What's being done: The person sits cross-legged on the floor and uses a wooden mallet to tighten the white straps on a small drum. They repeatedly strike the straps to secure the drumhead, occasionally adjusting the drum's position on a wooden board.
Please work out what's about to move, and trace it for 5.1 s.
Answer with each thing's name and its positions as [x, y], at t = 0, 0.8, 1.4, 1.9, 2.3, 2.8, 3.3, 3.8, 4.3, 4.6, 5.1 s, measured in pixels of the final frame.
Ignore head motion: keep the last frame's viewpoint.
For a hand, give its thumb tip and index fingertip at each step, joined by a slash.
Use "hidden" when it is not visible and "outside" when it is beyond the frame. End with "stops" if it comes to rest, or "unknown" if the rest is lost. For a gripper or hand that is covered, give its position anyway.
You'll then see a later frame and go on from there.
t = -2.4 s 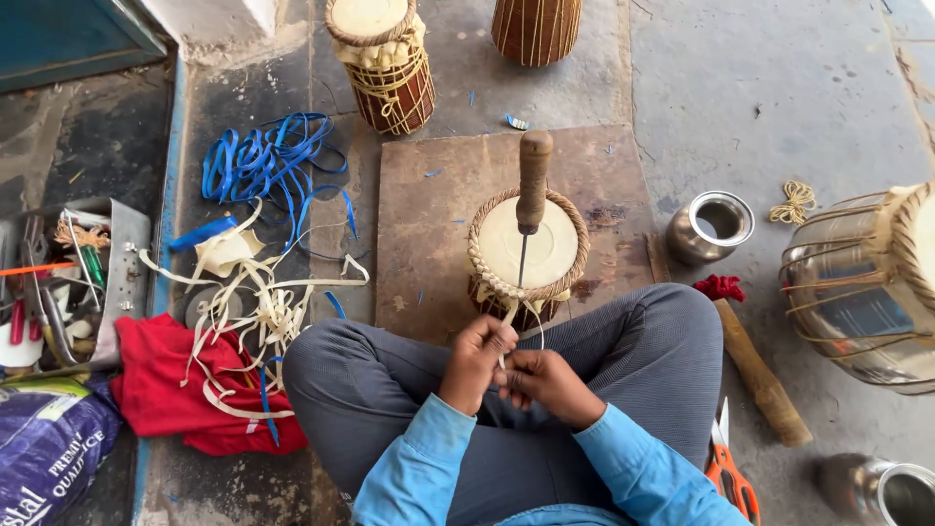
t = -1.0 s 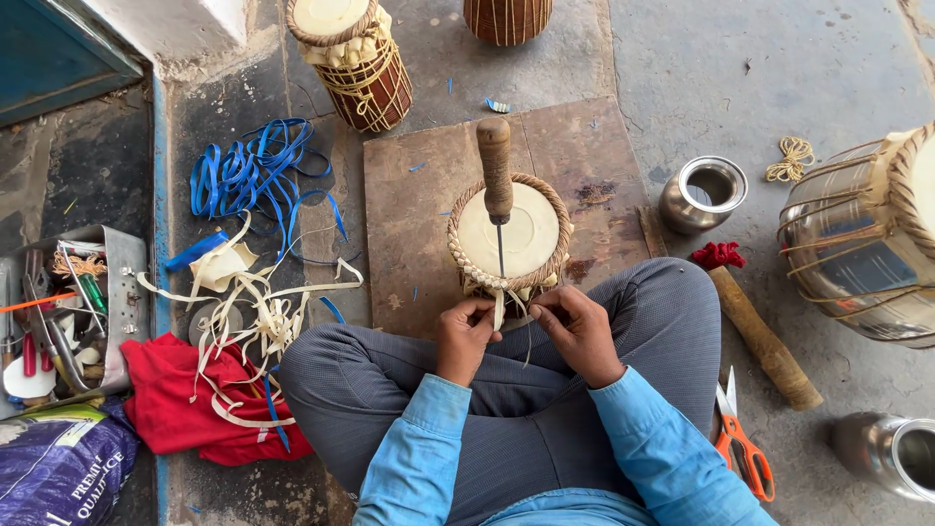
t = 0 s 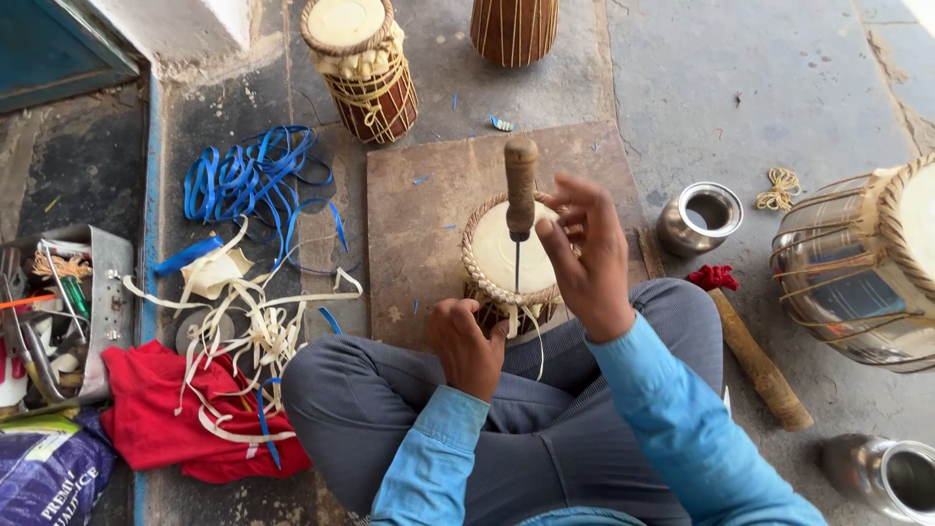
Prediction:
small drum with braided rim: [517, 259] [519, 258] [525, 261] [521, 251] [518, 251] [516, 245] [521, 226] [513, 223] [510, 246] [505, 251] [509, 244]
wooden-handled awl: [520, 212] [579, 337] [574, 408] [548, 403] [548, 403] [548, 403] [548, 403] [548, 403] [548, 403] [577, 400] [794, 186]
white lacing strap: [514, 321] [551, 332] [551, 332] [528, 300] [544, 313] [545, 312] [561, 223] [543, 248] [530, 318] stops
left hand: [506, 319]/[483, 304] [518, 312]/[536, 292] [523, 313]/[518, 289] [522, 305]/[513, 288] [530, 310]/[511, 289] [531, 302]/[511, 293] [534, 220]/[511, 208] [521, 240]/[503, 221] [520, 297]/[502, 269] [520, 277]/[506, 279] [519, 286]/[510, 283]
right hand: [540, 223]/[562, 187] [606, 370]/[571, 334] [535, 426]/[526, 422] [522, 295]/[529, 285] [532, 293]/[533, 277] [518, 272]/[519, 270] [530, 213]/[525, 202] [527, 199]/[536, 197] [533, 402]/[529, 398] [535, 431]/[518, 397] [765, 182]/[797, 166]

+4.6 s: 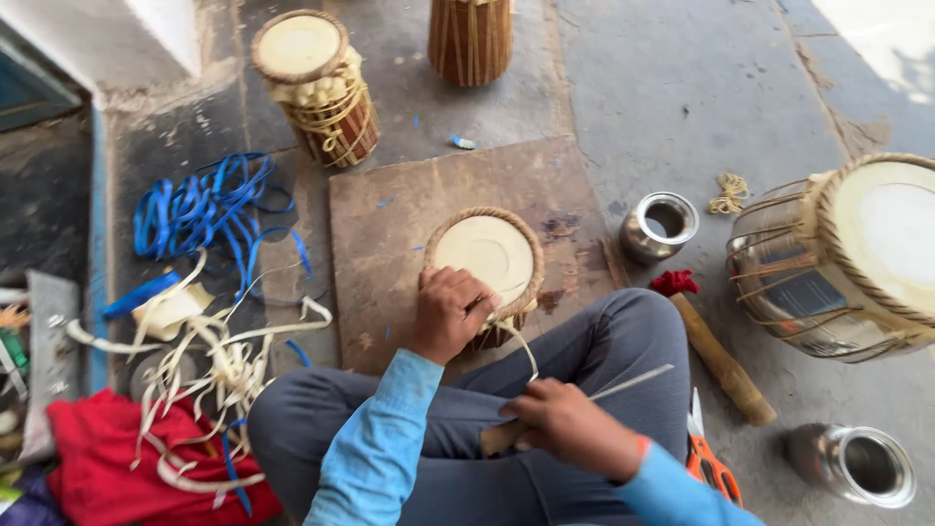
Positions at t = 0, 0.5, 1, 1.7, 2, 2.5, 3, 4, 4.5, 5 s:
wooden-handled awl: [562, 413] [749, 194] [753, 164] [525, 159] [519, 157] [480, 180] [490, 200] [503, 229] stops
white lacing strap: [520, 342] [520, 342] [520, 342] [520, 342] [520, 342] [520, 342] [520, 342] [489, 347] stops
left hand: [498, 297]/[485, 299] [499, 306]/[489, 304] [494, 284]/[489, 280] [492, 282]/[487, 270] [492, 281]/[485, 270] [493, 276]/[486, 270] [491, 271]/[487, 259] [487, 261]/[479, 259] [493, 343]/[498, 346] [495, 350]/[498, 340]
right hand: [523, 449]/[505, 417] [723, 192]/[751, 176] [706, 170]/[739, 149] [520, 162]/[519, 157] [524, 150]/[516, 157] [524, 112]/[512, 146] [416, 173]/[427, 198] [492, 379]/[484, 378] [506, 375]/[504, 384] [506, 348]/[501, 333]

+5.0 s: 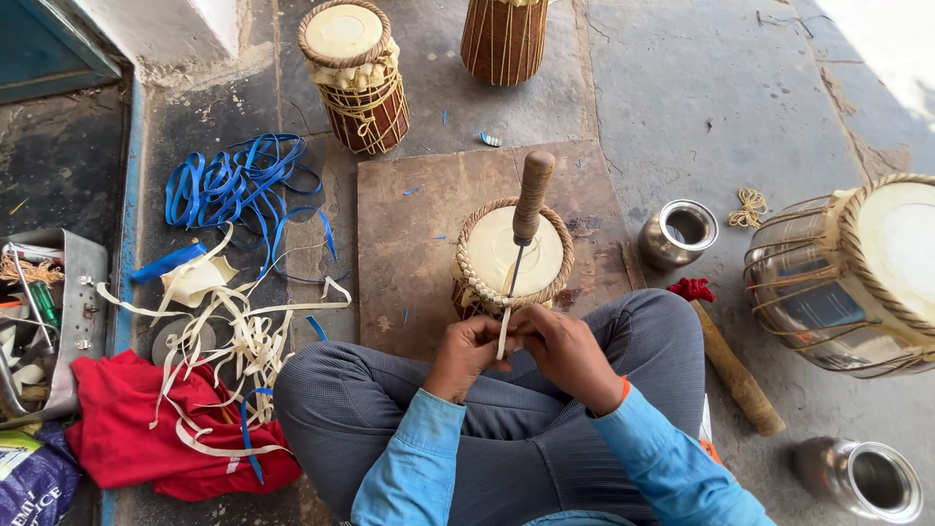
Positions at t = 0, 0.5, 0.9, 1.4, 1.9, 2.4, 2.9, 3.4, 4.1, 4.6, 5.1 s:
wooden-handled awl: [527, 219] [514, 198] [505, 198] [510, 197] [521, 210] [610, 216] [569, 410] stops
white lacing strap: [504, 332] [506, 326] [504, 326] [503, 324] [512, 305] [522, 284] [522, 284] [524, 283] [521, 275] [539, 276] [548, 264]
left hand: [510, 338]/[513, 330] [495, 327]/[498, 324] [502, 327]/[505, 325] [506, 322]/[508, 320] [515, 316]/[529, 296] [508, 320]/[535, 301] [513, 322]/[517, 305] [522, 320]/[517, 301] [529, 326]/[514, 301] [534, 327]/[513, 309] [538, 304]/[520, 291]
right hand: [522, 335]/[518, 319] [492, 171]/[500, 139] [483, 170]/[490, 139] [486, 169]/[493, 139] [506, 204]/[534, 166] [634, 183]/[601, 215] [536, 455]/[516, 437] [528, 296]/[537, 291] [524, 296]/[528, 296] [562, 254]/[560, 255] [535, 444]/[530, 419]

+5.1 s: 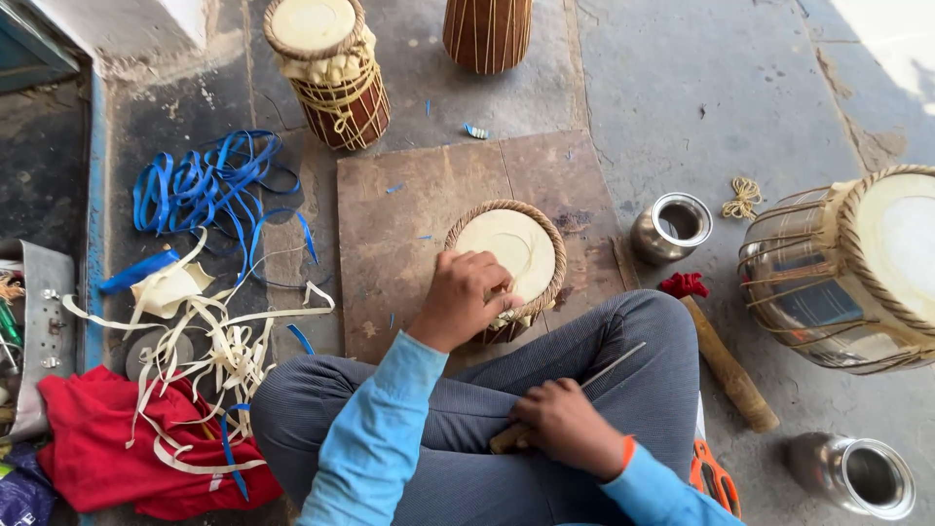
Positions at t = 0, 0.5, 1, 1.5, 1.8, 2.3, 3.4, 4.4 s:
wooden-handled awl: [555, 406] [641, 263] [595, 197] [576, 191] [549, 206] [649, 354] [681, 376] [687, 389]
left hand: [523, 302]/[505, 288] [528, 283]/[508, 282] [530, 279]/[513, 271] [530, 278]/[515, 271] [531, 276]/[512, 273] [534, 274]/[517, 263] [525, 263]/[520, 256] [529, 262]/[519, 262]
right hand: [521, 441]/[516, 416] [630, 271]/[649, 220] [635, 167]/[640, 166] [597, 173]/[608, 168] [546, 224]/[589, 194] [701, 411]/[637, 352] [730, 438]/[686, 378] [726, 425]/[695, 376]

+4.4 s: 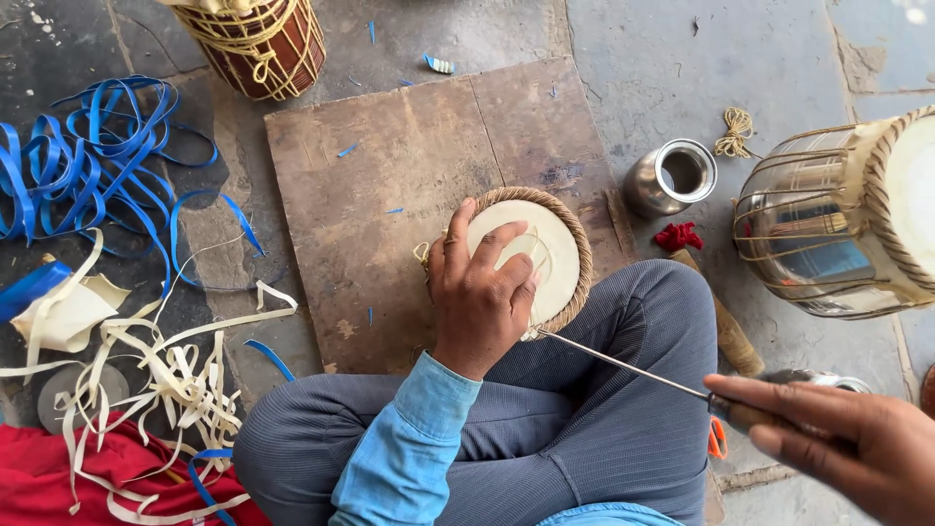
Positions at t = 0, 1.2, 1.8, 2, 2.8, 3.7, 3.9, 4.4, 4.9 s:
small drum with braided rim: [519, 262] [514, 255] [509, 247] [507, 248] [495, 243] [498, 248] [499, 246] [493, 240] [492, 240]
wooden-handled awl: [716, 402] [698, 378] [649, 404] [635, 408] [602, 427] [602, 427] [576, 406] [558, 393] [579, 390]
white lacing strap: [538, 256] [538, 256] [538, 256] [538, 256] [538, 256] [518, 266] [515, 263] [509, 256] [505, 255]
left hand: [537, 272]/[525, 272] [529, 266]/[516, 267] [525, 255]/[512, 254] [524, 253]/[510, 250] [529, 300]/[536, 301] [508, 285]/[495, 293] [500, 273]/[485, 282] [501, 269]/[484, 279] [509, 285]/[496, 281]
right hand: [758, 439]/[719, 382] [748, 432]/[701, 369] [671, 439]/[664, 390] [652, 436]/[637, 387] [614, 393]/[598, 364] [571, 373]/[569, 351] [547, 411]/[538, 371] [532, 396]/[519, 370] [587, 413]/[579, 371]

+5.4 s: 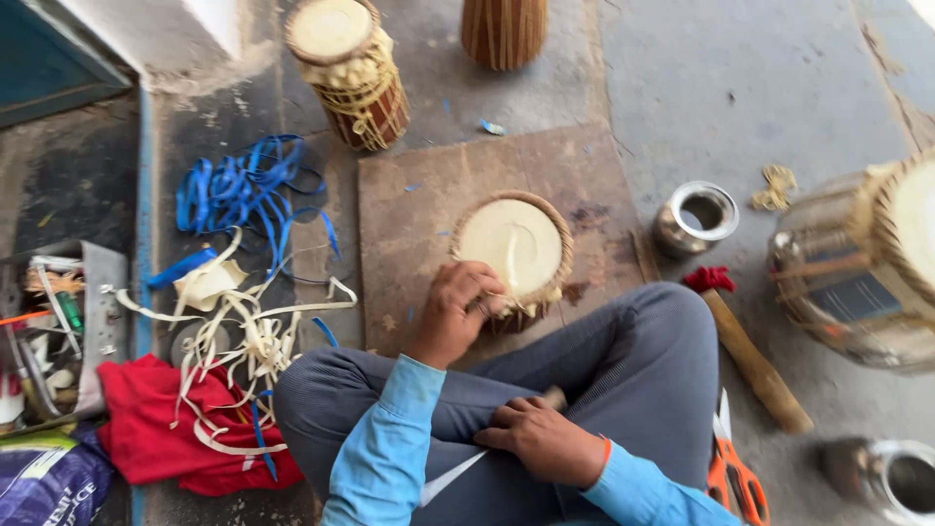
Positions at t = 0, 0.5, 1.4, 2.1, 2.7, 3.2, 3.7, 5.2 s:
small drum with braided rim: [510, 256] [505, 251] [515, 256] [524, 264] [534, 290] [517, 258] [511, 242] [518, 240]
wooden-handled awl: [504, 435] [518, 413] [518, 413] [518, 413] [518, 413] [518, 413] [515, 395] [519, 161]
white lacing strap: [511, 263] [508, 271] [524, 301] [551, 338] [553, 351] [526, 305] stops
left hand: [504, 301]/[499, 288] [498, 301]/[494, 288] [542, 256]/[531, 249] [547, 260]/[535, 255] [553, 282]/[559, 282] [531, 244]/[521, 238] [531, 256]/[512, 225] [543, 311]/[528, 273]
right hand: [507, 443]/[485, 436] [518, 311]/[525, 300] [531, 301]/[531, 322] [539, 338]/[521, 328] [567, 345]/[561, 369] [561, 373]/[560, 351] [548, 412]/[538, 382] [600, 168]/[626, 96]

